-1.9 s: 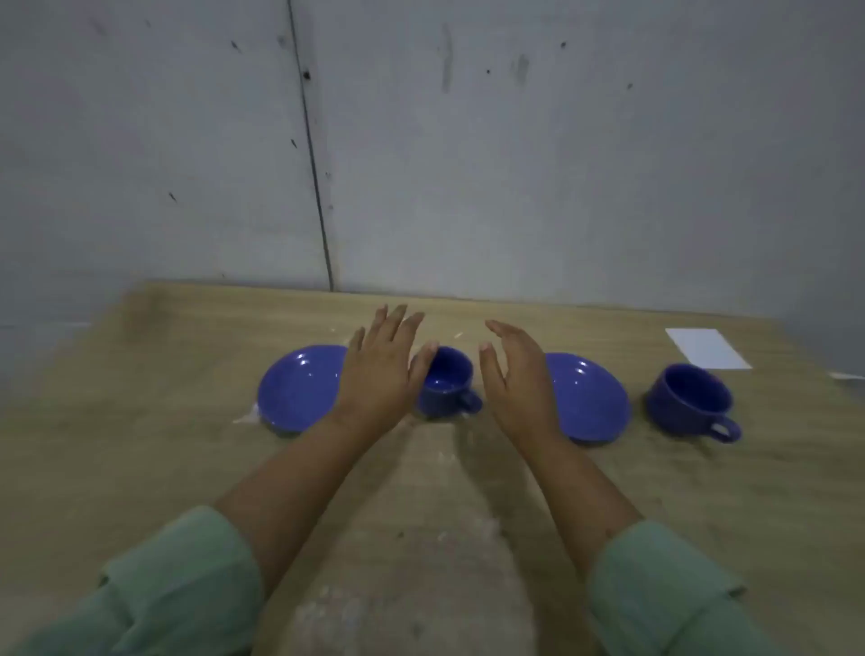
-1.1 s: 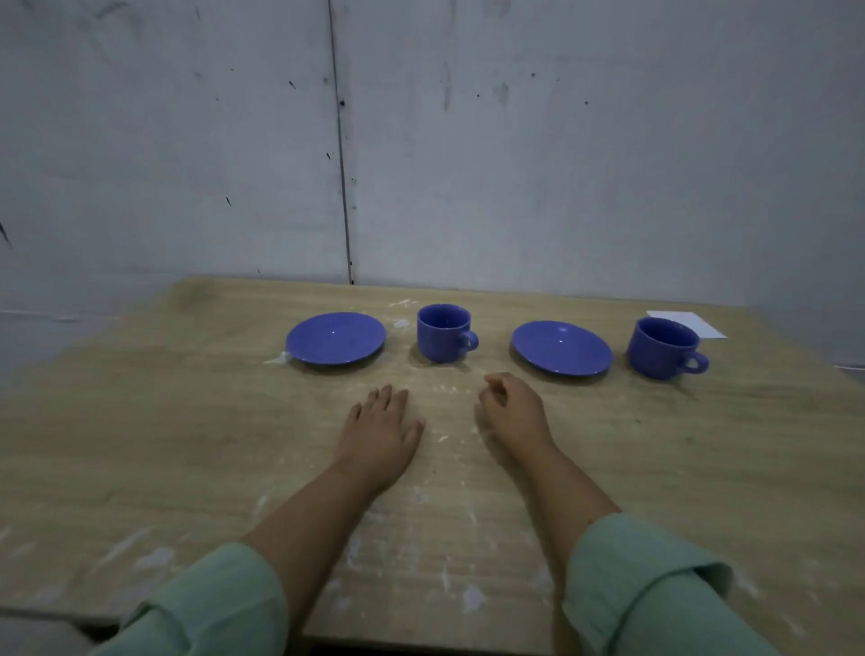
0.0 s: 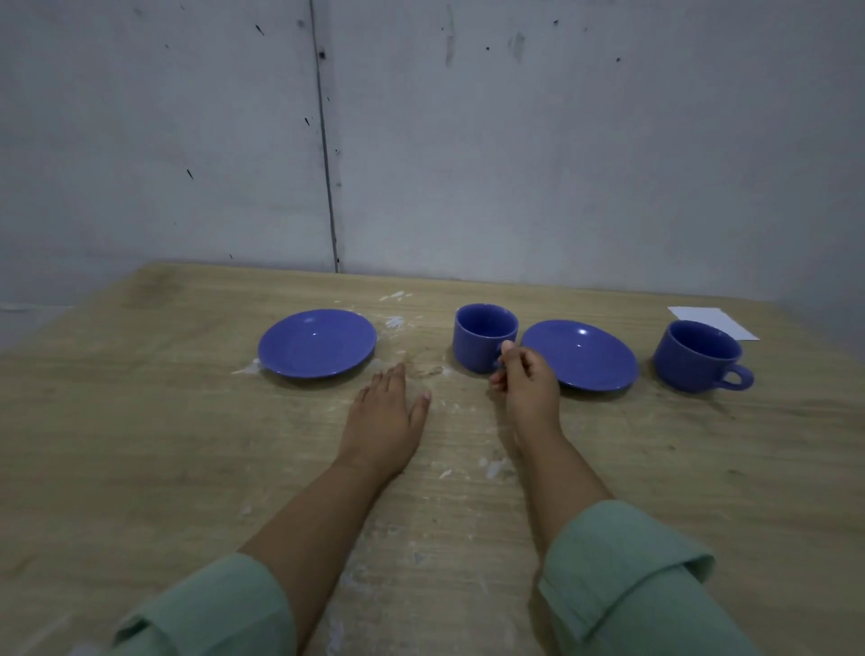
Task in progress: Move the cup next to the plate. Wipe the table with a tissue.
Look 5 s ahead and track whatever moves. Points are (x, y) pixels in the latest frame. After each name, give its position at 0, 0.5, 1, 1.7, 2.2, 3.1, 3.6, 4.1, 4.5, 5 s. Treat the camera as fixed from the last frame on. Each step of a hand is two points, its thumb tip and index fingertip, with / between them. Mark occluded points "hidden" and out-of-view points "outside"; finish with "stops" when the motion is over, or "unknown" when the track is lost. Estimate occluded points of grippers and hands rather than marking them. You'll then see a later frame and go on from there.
blue cup: (697, 356) (697, 356) (697, 356) (718, 353) (744, 360) stops
white tissue: (715, 321) (715, 321) (715, 321) (715, 321) (715, 321) (725, 322) (727, 297) (566, 371) (452, 362) (432, 374)
left hand: (424, 388)/(399, 358) (473, 399)/(473, 368) (667, 440)/(648, 389) (682, 401)/(657, 356) (686, 398)/(668, 358) (711, 333)/(700, 319) (714, 295)/(713, 296) (553, 371)/(567, 366) (370, 387)/(355, 351) (366, 378)/(347, 344)
right hand: (510, 341)/(495, 357) (536, 355)/(536, 363) (759, 385)/(764, 384) (757, 364)/(744, 376) (795, 365)/(783, 378) (764, 332)/(757, 322) (748, 294)/(744, 275) (574, 385)/(576, 388) (471, 371)/(456, 370) (429, 395)/(416, 362)

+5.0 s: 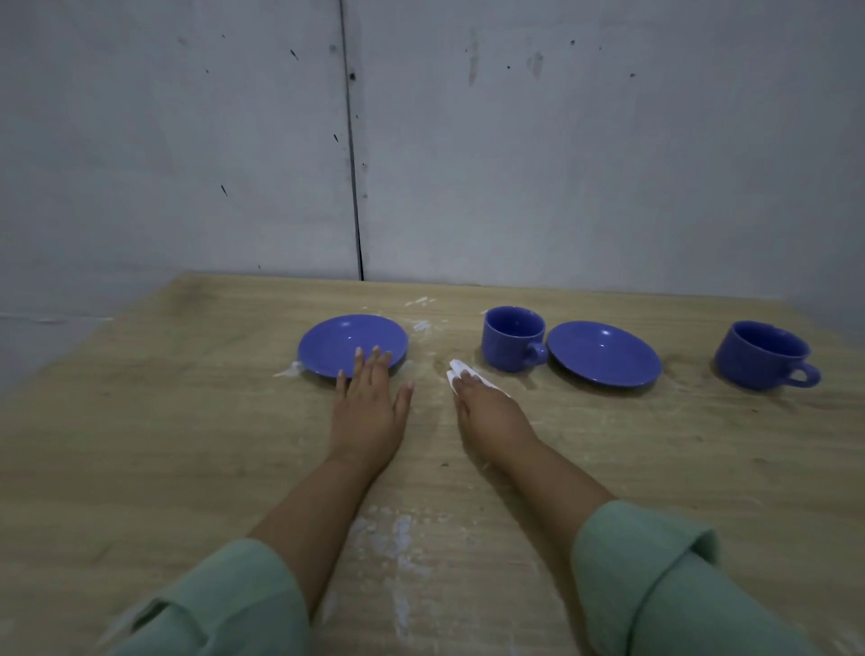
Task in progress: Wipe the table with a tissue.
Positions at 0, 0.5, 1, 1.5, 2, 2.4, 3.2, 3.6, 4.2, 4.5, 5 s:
white tissue: (464, 373) (459, 364) (454, 361) (450, 367) (439, 383) (440, 382) (437, 379) (425, 356) (441, 355) (449, 372) (434, 369)
left hand: (405, 377)/(383, 345) (408, 374)/(382, 344) (409, 372)/(382, 344) (409, 372)/(382, 343) (409, 372)/(382, 343) (409, 372)/(382, 343) (407, 371)/(381, 342) (410, 373)/(390, 344) (427, 415)/(421, 384) (426, 411)/(417, 384) (422, 404)/(408, 378)
right hand: (463, 393)/(448, 362) (457, 389)/(444, 378) (458, 376)/(448, 364) (450, 375)/(442, 378) (460, 387)/(447, 384) (460, 391)/(454, 387) (437, 391)/(424, 385) (441, 360)/(433, 354) (445, 362)/(442, 355) (452, 385)/(442, 375) (437, 381)/(425, 377)

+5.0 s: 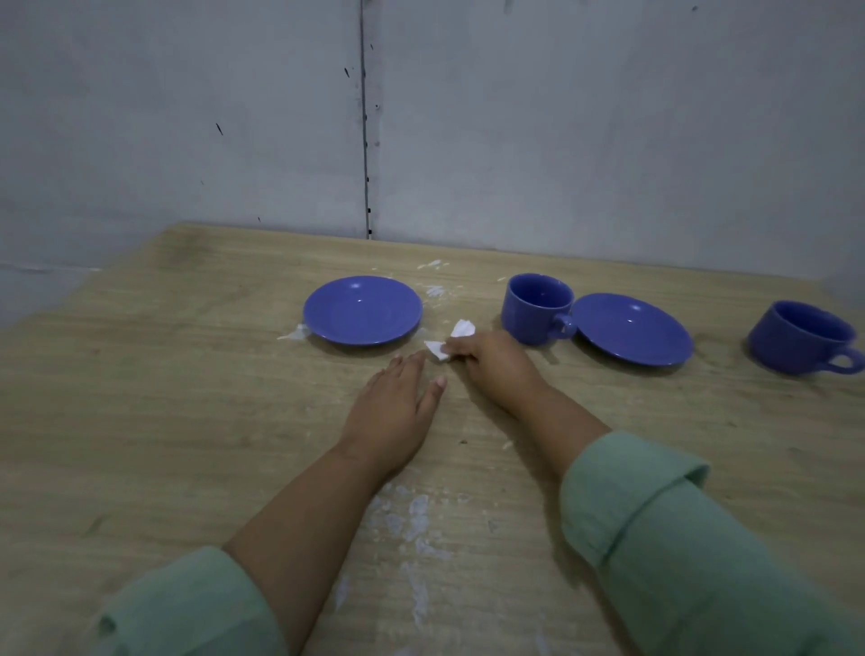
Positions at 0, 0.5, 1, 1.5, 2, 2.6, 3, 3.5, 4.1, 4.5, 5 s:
blue cup: (537, 308) (537, 308) (537, 308) (537, 308) (537, 308) (537, 309) (510, 306) (471, 306) stops
white tissue: (451, 339) (451, 316) (441, 332) (466, 334) (477, 375) (440, 349) (429, 350) (436, 356) (623, 404) (738, 406) (731, 351)
left hand: (440, 377)/(423, 348) (441, 377)/(425, 350) (427, 368)/(421, 347) (430, 369)/(420, 345) (458, 385)/(446, 343) (424, 359)/(427, 342) (432, 355)/(422, 340) (438, 359)/(432, 344) (610, 413)/(630, 412) (715, 423)/(747, 431) (723, 365)/(721, 365)
right hand: (454, 353)/(440, 347) (440, 315)/(464, 322) (443, 339)/(441, 343) (460, 342)/(469, 343) (492, 391)/(471, 378) (558, 322)/(568, 325) (537, 311)/(537, 322) (504, 307)/(507, 318) (690, 357)/(681, 360) outside (851, 387)/(848, 368)

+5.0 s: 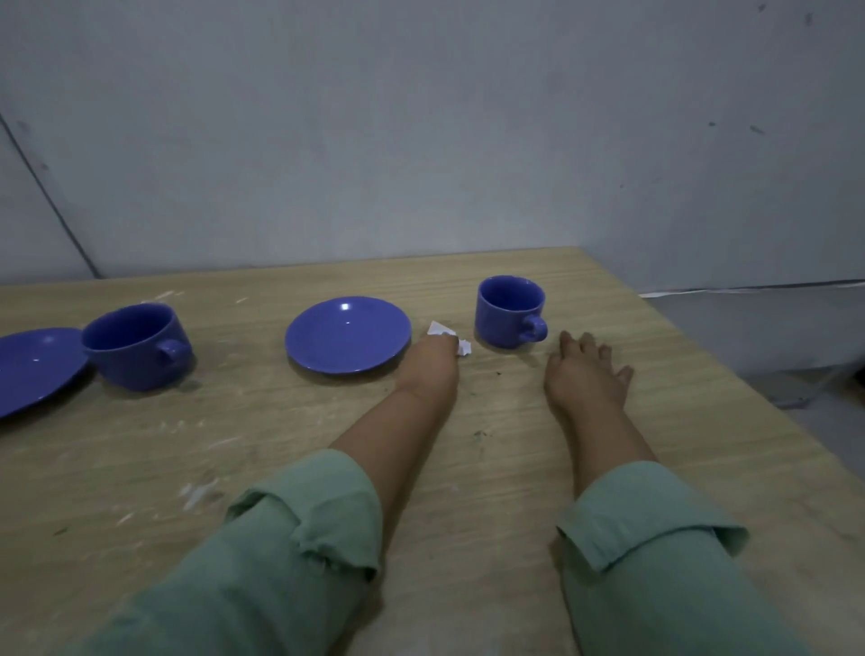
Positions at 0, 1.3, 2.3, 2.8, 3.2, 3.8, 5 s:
white tissue: (450, 337) (453, 335) (461, 325) (434, 331) (435, 339) (437, 352) (436, 319)
left hand: (440, 353)/(449, 351) (459, 345)/(459, 344) (468, 339)/(470, 334) (444, 353)/(435, 344) unknown

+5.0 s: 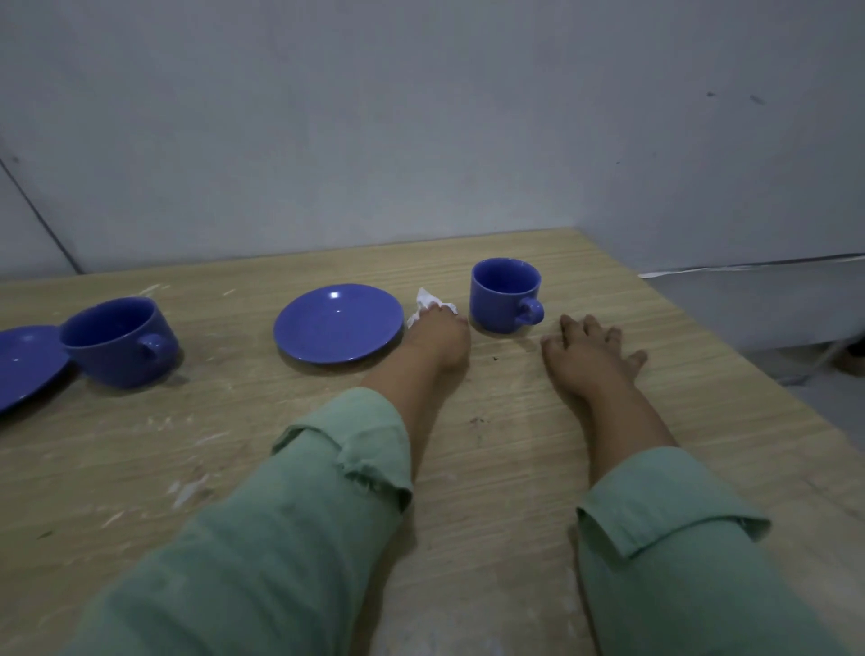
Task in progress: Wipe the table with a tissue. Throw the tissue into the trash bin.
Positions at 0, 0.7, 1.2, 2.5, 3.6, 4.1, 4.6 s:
blue cup: (506, 293) (506, 293) (506, 293) (445, 294) stops
white tissue: (430, 304) (432, 316) (452, 319) (379, 334) outside hidden outside
left hand: (456, 319)/(443, 315) (465, 332)/(442, 316) (456, 337)/(462, 315) (355, 323)/(368, 316) outside unknown
right hand: (550, 336)/(566, 313) (550, 336)/(567, 313) (549, 338)/(566, 315) (471, 295)/(463, 318) outside unknown

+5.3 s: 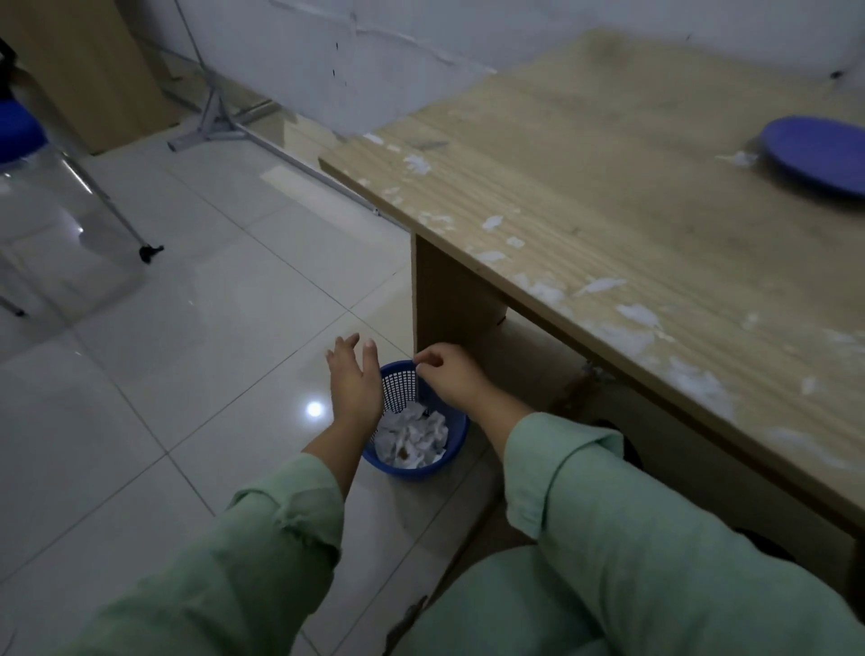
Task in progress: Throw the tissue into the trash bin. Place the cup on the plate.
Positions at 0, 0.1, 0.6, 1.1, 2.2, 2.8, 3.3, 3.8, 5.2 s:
left hand: (365, 340)/(355, 334) (365, 330)/(353, 320) (464, 188)/(455, 159) (847, 192)/(803, 170) (737, 180)/(702, 143) (731, 182)/(693, 153) (734, 178)/(695, 147) outside outside
right hand: (421, 368)/(413, 359) (420, 359)/(413, 347) (580, 235)/(557, 216) outside outside outside outside outside outside

